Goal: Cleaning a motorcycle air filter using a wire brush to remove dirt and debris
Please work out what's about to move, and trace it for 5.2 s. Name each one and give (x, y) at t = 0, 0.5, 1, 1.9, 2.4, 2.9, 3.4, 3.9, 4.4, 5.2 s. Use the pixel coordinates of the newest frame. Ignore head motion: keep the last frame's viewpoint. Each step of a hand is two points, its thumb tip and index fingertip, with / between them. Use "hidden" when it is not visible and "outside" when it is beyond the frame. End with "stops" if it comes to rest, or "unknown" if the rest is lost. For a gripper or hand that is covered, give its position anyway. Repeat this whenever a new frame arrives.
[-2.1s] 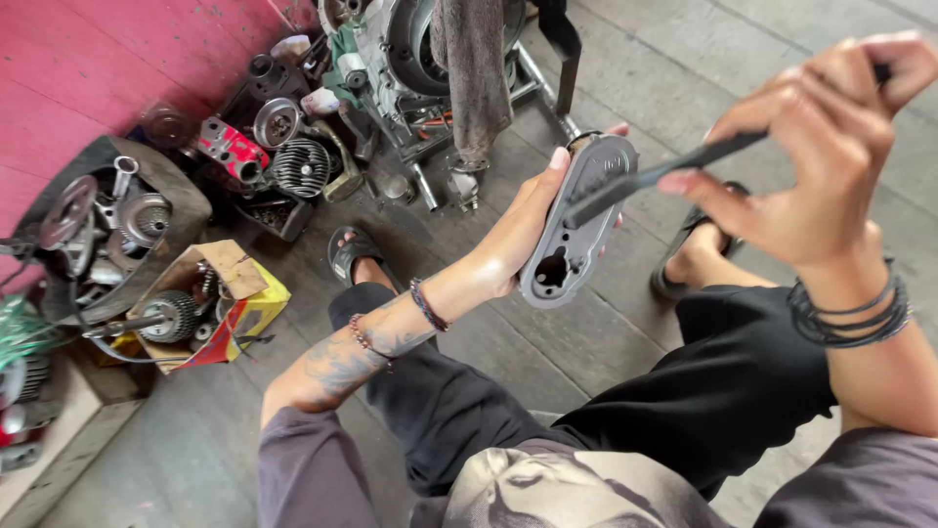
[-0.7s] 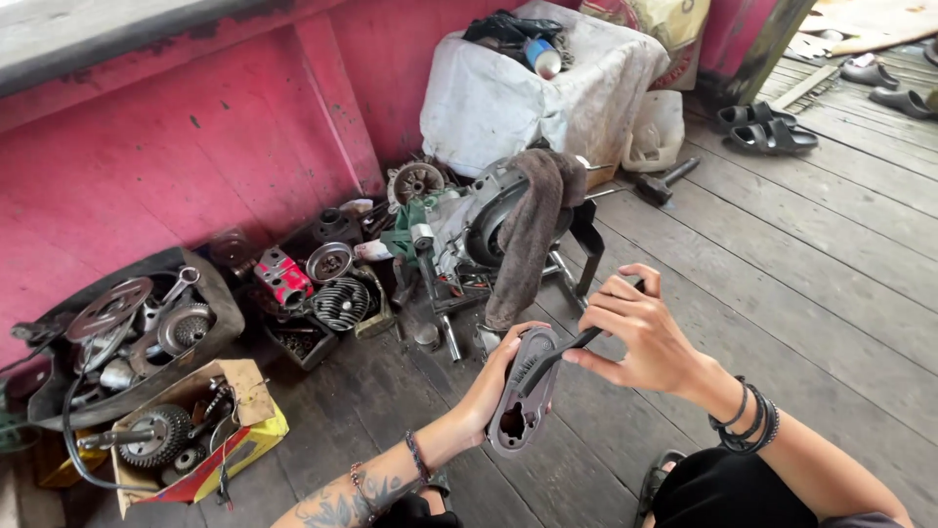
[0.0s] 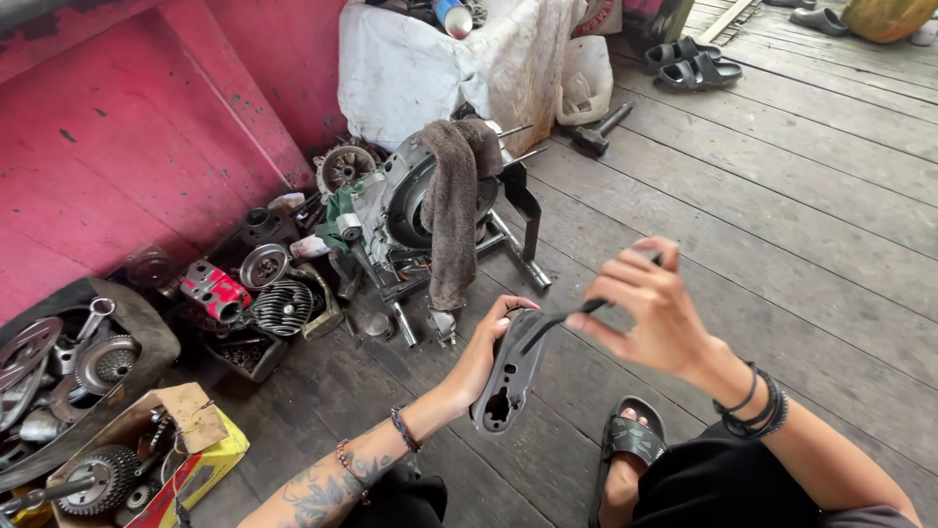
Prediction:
black-handled wire brush: (589, 307) (575, 315) (566, 320) (571, 322) (582, 318) (583, 316) (564, 342) (559, 350) (573, 317) (589, 288)
left hand: (508, 324)/(539, 311) (499, 319)/(539, 319) (487, 328)/(521, 313) (492, 328)/(520, 311) (498, 330)/(527, 321) (497, 331)/(526, 323) (493, 337)/(522, 317) (495, 341)/(526, 321) (509, 329)/(534, 328) (507, 316)/(541, 317)
right hand: (568, 318)/(592, 312) (553, 328)/(576, 319) (553, 329)/(567, 320) (557, 332)/(569, 322) (564, 332)/(579, 315) (563, 330)/(581, 318) (546, 355)/(561, 345) (538, 364)/(550, 352) (553, 329)/(564, 325) (560, 307)/(573, 288)

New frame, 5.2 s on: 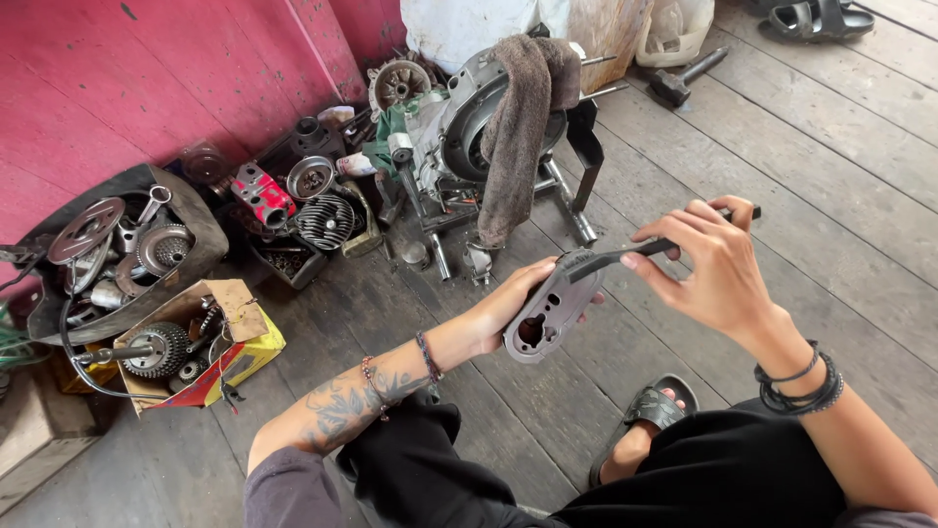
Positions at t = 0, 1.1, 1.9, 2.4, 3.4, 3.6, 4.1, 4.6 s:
oval metal air filter: (553, 307) (548, 310) (549, 288) (555, 272) (545, 276) (539, 264) (547, 274) (546, 276)
black-handled wire brush: (660, 245) (668, 276) (677, 261) (669, 247) (708, 221) (683, 233) (649, 245) (622, 288)
left hand: (561, 261)/(596, 268) (565, 278)/(603, 274) (552, 244)/(586, 238) (545, 239)/(572, 238) (553, 243)/(581, 237) (529, 231)/(580, 234) (540, 244)/(577, 235) (540, 249)/(587, 218)
right hand: (622, 260)/(640, 242) (641, 297)/(670, 281) (633, 278)/(668, 268) (641, 258)/(668, 240) (679, 225)/(716, 216) (655, 240)/(686, 230) (626, 253)/(649, 239) (589, 307)/(620, 288)

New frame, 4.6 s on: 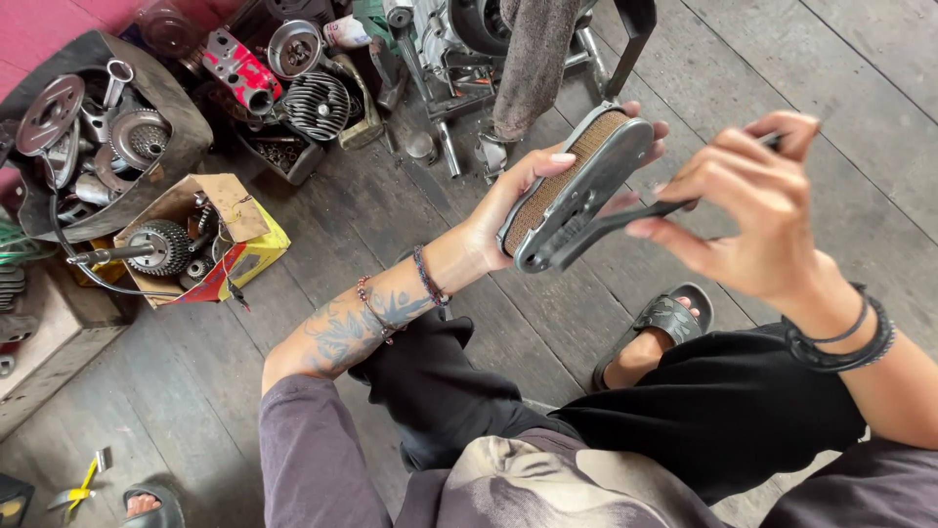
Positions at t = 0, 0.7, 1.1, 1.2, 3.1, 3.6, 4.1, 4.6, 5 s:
oval metal air filter: (577, 189) (575, 185) (580, 172) (598, 173) (606, 144) (625, 151) (643, 192) stops
black-handled wire brush: (671, 205) (715, 192) (739, 163) (743, 179) (824, 175) (750, 232) (834, 171) (760, 223) (779, 207)
left hand: (574, 155)/(637, 110) (576, 150)/(630, 107) (567, 134)/(605, 149) (574, 136)/(606, 162) (580, 105)/(630, 90) (583, 112)/(605, 62) (614, 145)/(680, 94) (615, 158)/(675, 112) (619, 164)/(670, 106)
right hand: (627, 228)/(667, 205) (648, 209)/(705, 194) (678, 179)/(742, 168) (683, 190)/(747, 176) (881, 190)/(850, 222) (815, 205)/(764, 221) outside/(870, 165) (835, 197)/(784, 211) (907, 208)/(830, 201)

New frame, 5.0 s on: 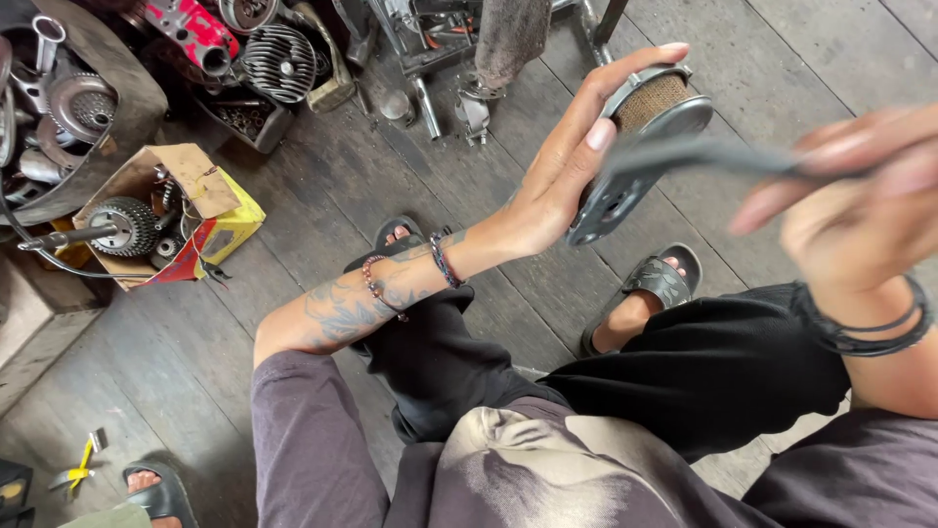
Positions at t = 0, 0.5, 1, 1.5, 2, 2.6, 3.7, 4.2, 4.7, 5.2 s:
oval metal air filter: (639, 153) (645, 177) (641, 181) (629, 175) (623, 162) (601, 141) (611, 147) (613, 182) (615, 197) (627, 186)
black-handled wire brush: (784, 167) (804, 179) (804, 179) (792, 182) (752, 190) (738, 237) (743, 217) (819, 172) (835, 195) (816, 194)
left hand: (605, 126)/(664, 54) (614, 147)/(684, 76) (617, 136)/(692, 80) (602, 124)/(679, 72) (595, 107)/(664, 54) (572, 76)/(631, 31) (578, 90)/(641, 38) (611, 136)/(662, 112) (608, 171)/(686, 128) (602, 154)/(683, 109)
right hand: (929, 165)/(840, 158) (931, 181)/(862, 176) (920, 177)/(845, 174) (907, 162)/(829, 179) (824, 154)/(760, 182) (749, 224)/(709, 231) (758, 201)/(718, 218) (887, 227)/(803, 185) outside/(876, 187) (891, 184)/(819, 207)

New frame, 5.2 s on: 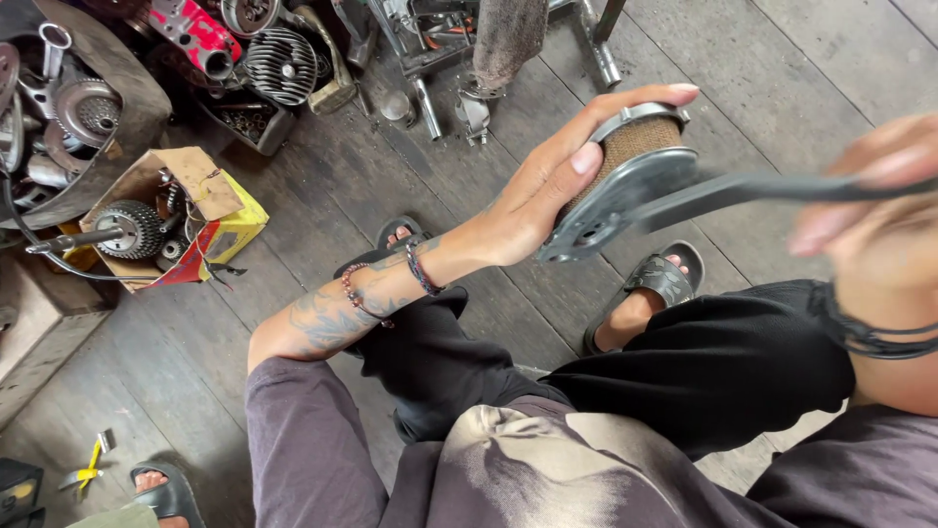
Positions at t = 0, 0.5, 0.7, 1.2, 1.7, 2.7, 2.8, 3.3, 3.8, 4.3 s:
oval metal air filter: (621, 182) (629, 168) (637, 168) (638, 171) (631, 172) (616, 177) (617, 176) (628, 189) (599, 200) (605, 216)
black-handled wire brush: (813, 188) (861, 169) (855, 159) (796, 183) (813, 157) (801, 182) (750, 244) (850, 149) (856, 143) (822, 173)
left hand: (595, 150)/(677, 103) (595, 162)/(667, 99) (604, 178)/(666, 109) (607, 178)/(670, 109) (601, 169)/(661, 110) (606, 142)/(668, 83) (607, 150)/(668, 88) (609, 173)/(678, 120) (604, 139)/(672, 121) (632, 160)/(688, 144)
right hand: (889, 176)/(817, 201) (873, 147)/(841, 214) (931, 133)/(881, 198) outside/(857, 154) outside/(865, 127) (866, 174)/(799, 192) (723, 245)/(682, 250) (884, 163)/(878, 178) (926, 115)/(914, 167) outside/(848, 174)

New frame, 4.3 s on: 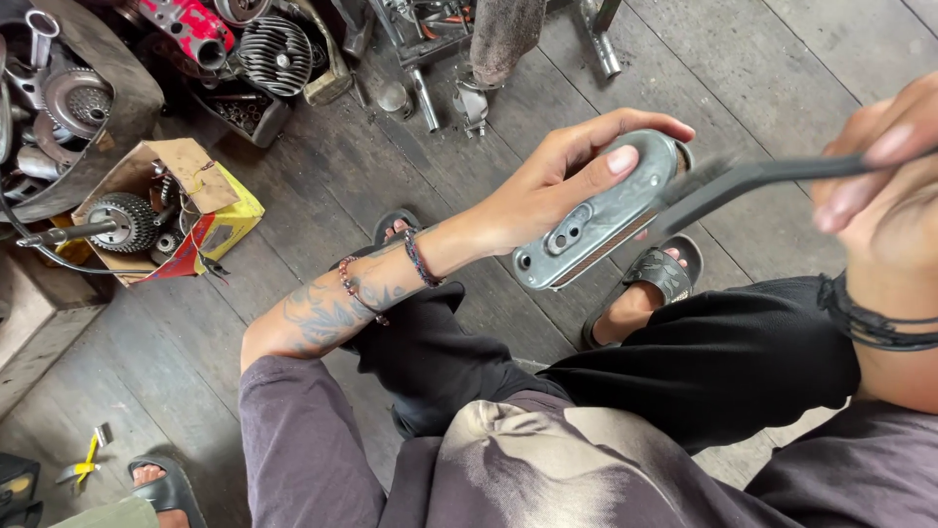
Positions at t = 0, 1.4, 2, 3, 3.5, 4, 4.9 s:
oval metal air filter: (602, 210) (600, 183) (597, 182) (613, 199) (582, 135) (582, 71) (695, 150)
black-handled wire brush: (821, 167) (735, 185) (737, 178) (756, 219) (831, 179) (907, 139) (816, 80)
left hand: (632, 153)/(688, 137) (620, 110)/(672, 103) (622, 115)/(668, 102) (629, 138)/(684, 122) (589, 74)/(603, 58) (529, 15)/(553, 29) (658, 216)/(663, 137)
right hand: outside/(847, 169) (763, 157)/(698, 194) (762, 151)/(691, 189) (746, 225)/(686, 229) unknown

